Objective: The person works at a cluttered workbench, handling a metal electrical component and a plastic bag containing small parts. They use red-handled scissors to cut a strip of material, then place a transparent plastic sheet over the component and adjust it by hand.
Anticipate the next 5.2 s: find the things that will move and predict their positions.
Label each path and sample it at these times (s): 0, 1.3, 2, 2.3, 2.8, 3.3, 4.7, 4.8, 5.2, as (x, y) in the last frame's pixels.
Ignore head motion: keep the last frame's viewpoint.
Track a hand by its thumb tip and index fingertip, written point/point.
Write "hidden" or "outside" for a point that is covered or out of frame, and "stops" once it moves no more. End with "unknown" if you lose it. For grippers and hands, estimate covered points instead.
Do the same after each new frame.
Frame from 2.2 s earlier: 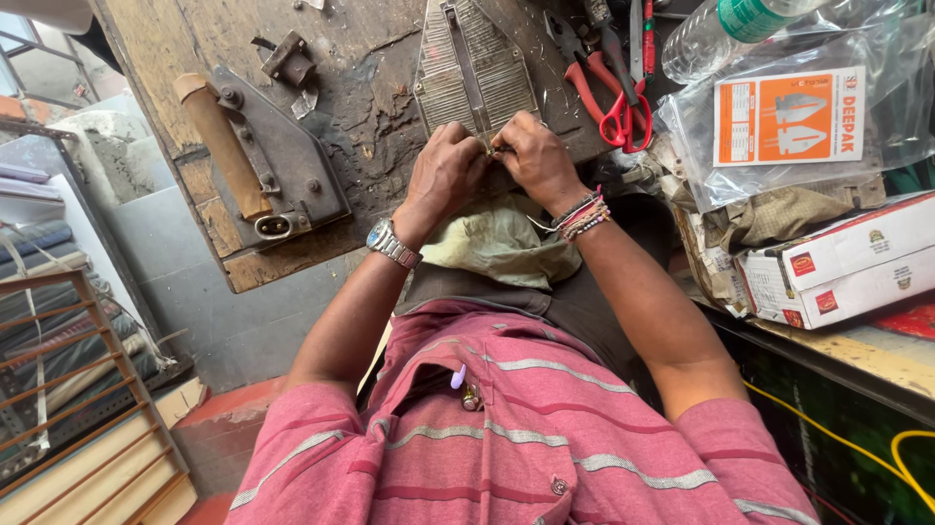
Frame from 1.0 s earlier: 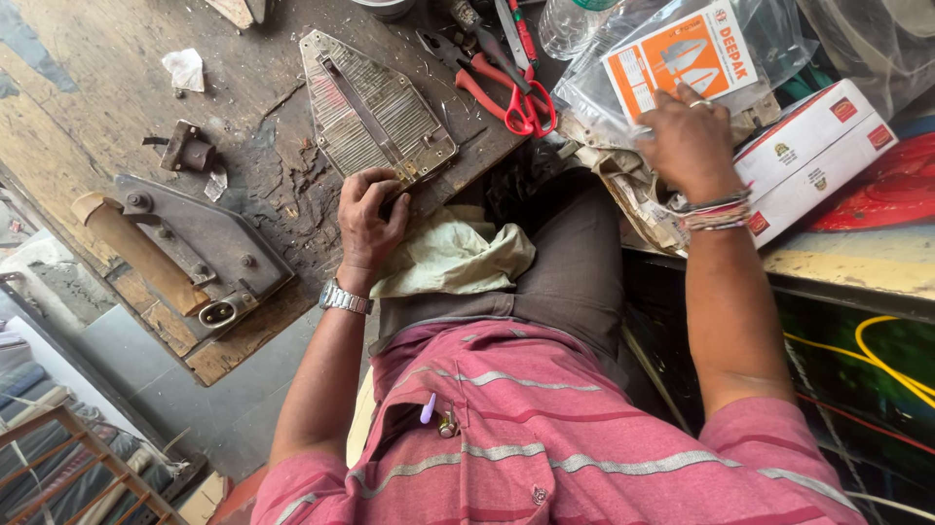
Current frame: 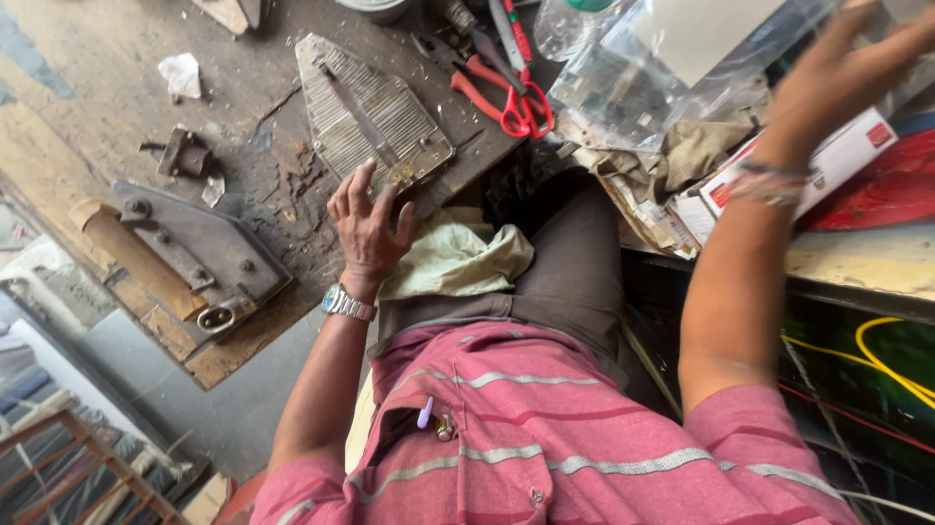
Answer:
small black cardboard box with brown flap: hidden hidden hidden hidden hidden (551, 208) (735, 59) stops
left hand: (411, 205)/(395, 187) (432, 219)/(379, 164) (430, 217)/(377, 164) (429, 217)/(377, 163) (429, 216)/(374, 161) (418, 215)/(363, 164) (425, 218)/(370, 165) stops

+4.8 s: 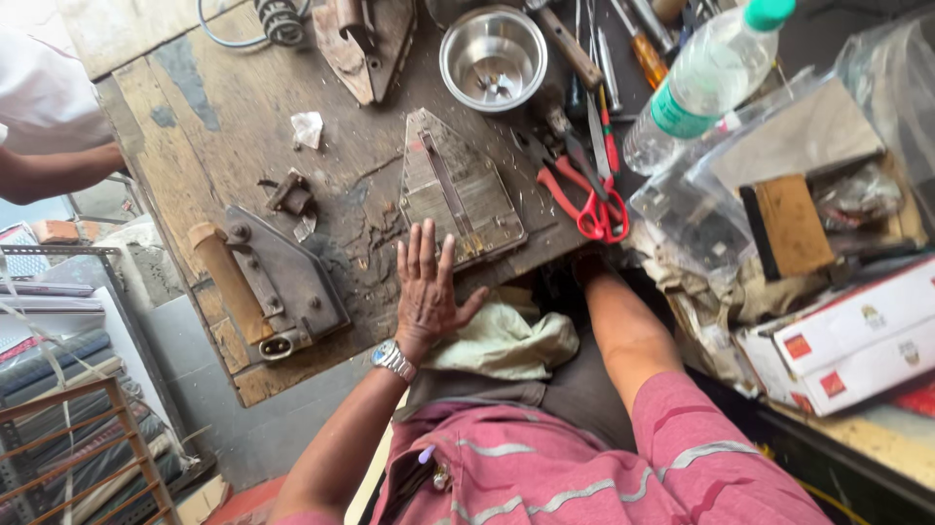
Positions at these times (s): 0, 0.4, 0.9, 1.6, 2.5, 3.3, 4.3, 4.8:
right hand: (554, 194)/(546, 173) (558, 190)/(553, 170) (559, 187)/(556, 168) (582, 224)/(584, 209) (553, 205)/(545, 190) (551, 179)/(561, 155) (548, 189)/(556, 167) (565, 209)/(576, 188)

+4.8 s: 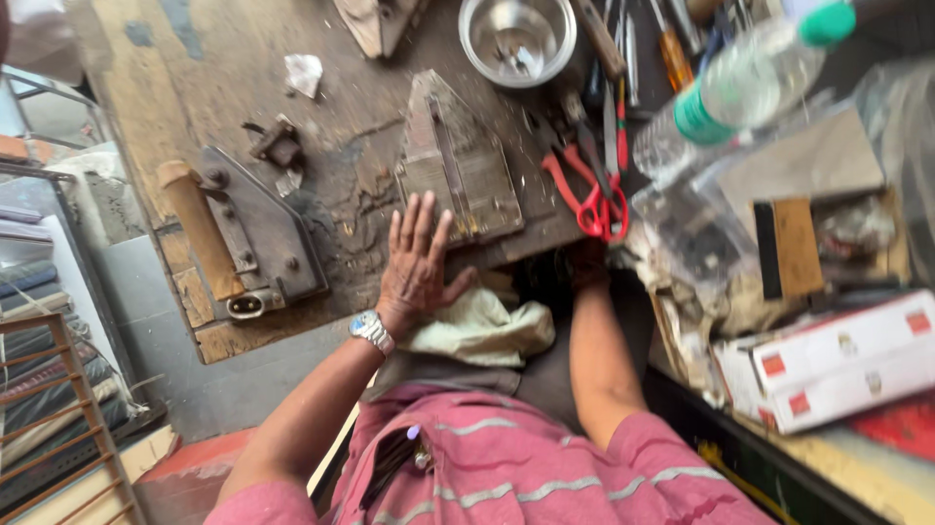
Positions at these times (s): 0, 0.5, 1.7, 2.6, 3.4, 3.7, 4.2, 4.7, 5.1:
plastic bag of small sleeves and parts: hidden (574, 291) (503, 336) (450, 331) (455, 326) (456, 321) stops
left hand: (472, 272)/(446, 210) (471, 263)/(441, 205) (500, 265)/(532, 297) (461, 317)/(462, 284) (455, 283)/(459, 254) (451, 310)/(459, 256) (434, 306)/(449, 267) (425, 289)/(432, 279) (427, 294)/(446, 286)
right hand: (561, 199)/(575, 179) (580, 300)/(577, 298) (528, 369)/(530, 354) (500, 290)/(494, 286) (485, 317)/(486, 304) (447, 339)/(464, 306) (484, 308)/(486, 293) (486, 349)/(469, 338) (488, 357)/(466, 342)

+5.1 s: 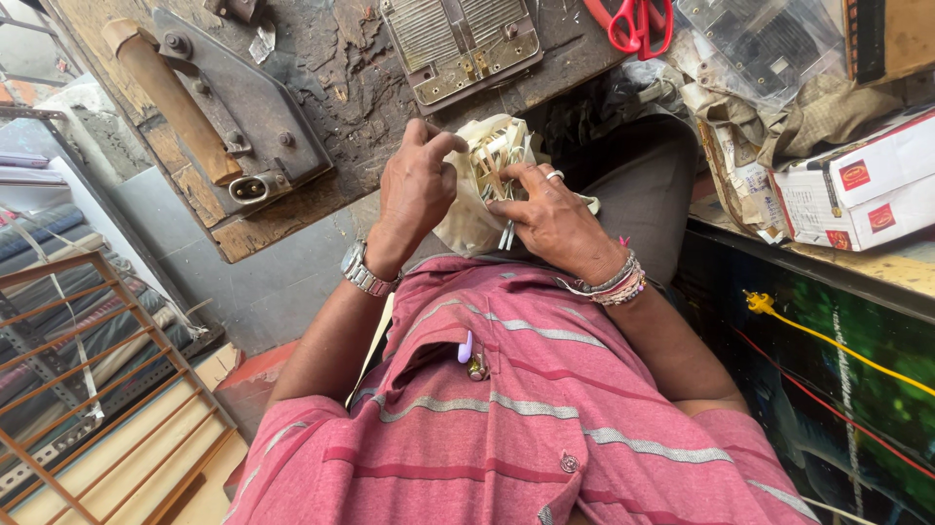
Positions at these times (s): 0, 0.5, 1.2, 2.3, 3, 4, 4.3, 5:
plastic bag of small sleeves and parts: (482, 182) (479, 187) (487, 187) (497, 183) stops
long cream sleeving strip: hidden hidden hidden (512, 170) (512, 170) (512, 170) (510, 177) (584, 114)
left hand: (441, 163)/(461, 151) (465, 188)/(467, 161) (483, 201)/(476, 181) (492, 213)/(493, 192) (485, 211)/(494, 192) (484, 213)/(479, 193) (485, 204)/(484, 191) (477, 208)/(478, 190)
right hand: (516, 222)/(491, 209) (505, 226)/(485, 217) (498, 170)/(507, 170) (516, 144)/(503, 137) (535, 140)/(524, 134) (506, 236)/(513, 202) (504, 224)/(512, 212) (643, 99)/(617, 102)

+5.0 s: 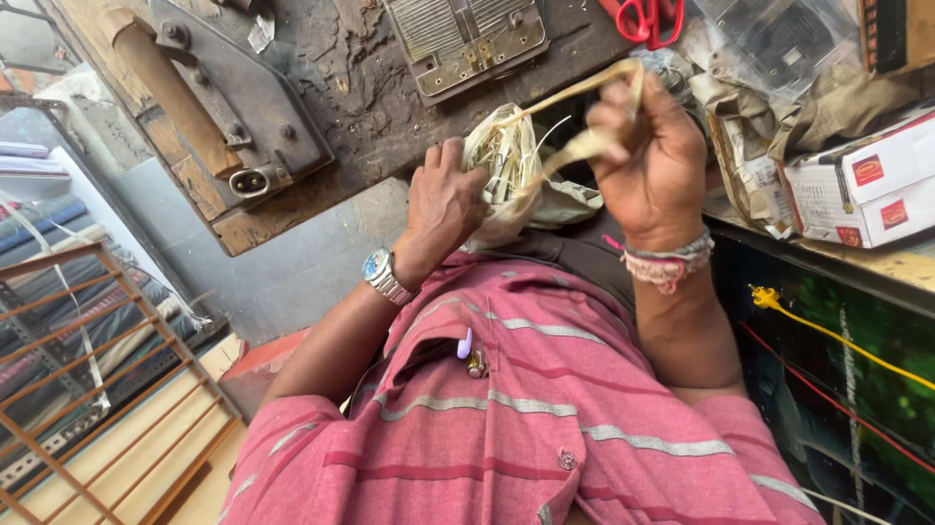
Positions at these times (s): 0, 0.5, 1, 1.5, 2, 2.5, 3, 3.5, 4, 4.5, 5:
plastic bag of small sleeves and parts: (501, 172) (499, 167) (460, 167) (279, 64) stops
long cream sleeving strip: (592, 109) (540, 133) (534, 145) (359, 70) outside (323, 83) (314, 111) (294, 106) (284, 71) (288, 78) (326, 21)
red-handled scissors: (647, 15) (647, 15) (647, 15) (647, 15) (647, 15) (647, 15) (647, 15) outside outside outside (576, 134)
left hand: (481, 202)/(482, 184) (486, 199)/(480, 182) (437, 193)/(436, 172) (383, 120)/(394, 81) (401, 44)/(398, 30) (471, 106)/(472, 73) (477, 101)/(477, 112) (462, 97)/(458, 110) (445, 97)/(448, 102) (461, 88)/(462, 92) (492, 89)/(493, 83)
right hand: (651, 92)/(625, 95) (513, 188)/(515, 186) (585, 190)/(572, 179) (455, 130)/(441, 114) (464, 164)/(468, 100) (507, 96)/(493, 90) (534, 70)/(521, 99) (634, 33)/(652, 2) (643, 4)/outside outside (567, 189)/(559, 171)

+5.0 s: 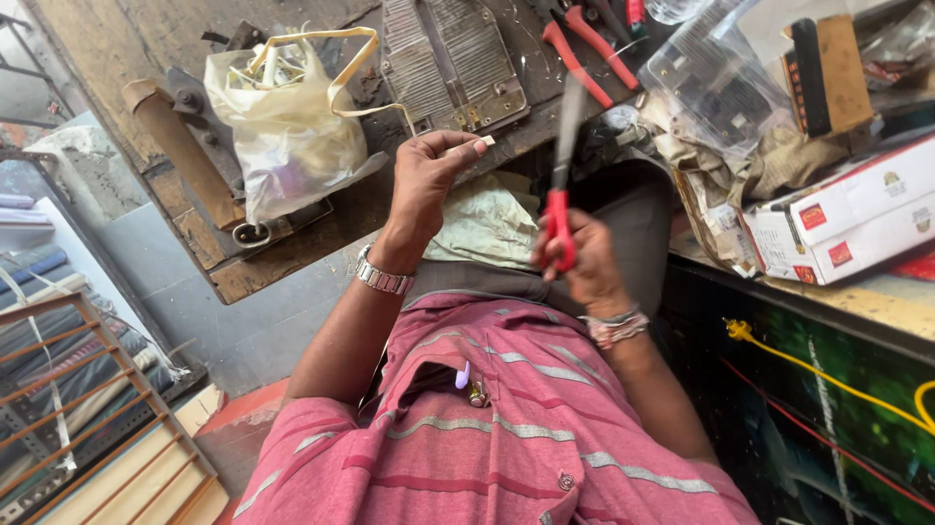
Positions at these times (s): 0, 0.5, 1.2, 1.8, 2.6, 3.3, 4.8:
long cream sleeving strip: (337, 95) (359, 103) (372, 96) (384, 94) (322, 112) (318, 84) (330, 59)
red-handled scissors: (560, 190) (526, 210) (541, 215) (551, 215) (576, 155) (495, 208) (454, 182)
left hand: (480, 147)/(481, 141) (511, 149)/(514, 150) (527, 161)/(530, 160) (542, 182)/(543, 178) (487, 196)/(482, 199) (474, 156)/(471, 167) (432, 131)/(429, 135)
right hand: (552, 235)/(543, 218) (514, 267)/(518, 234) (525, 267)/(528, 243) (533, 258)/(537, 231) (524, 195)/(548, 185) (481, 258)/(501, 234) (447, 219)/(461, 216)

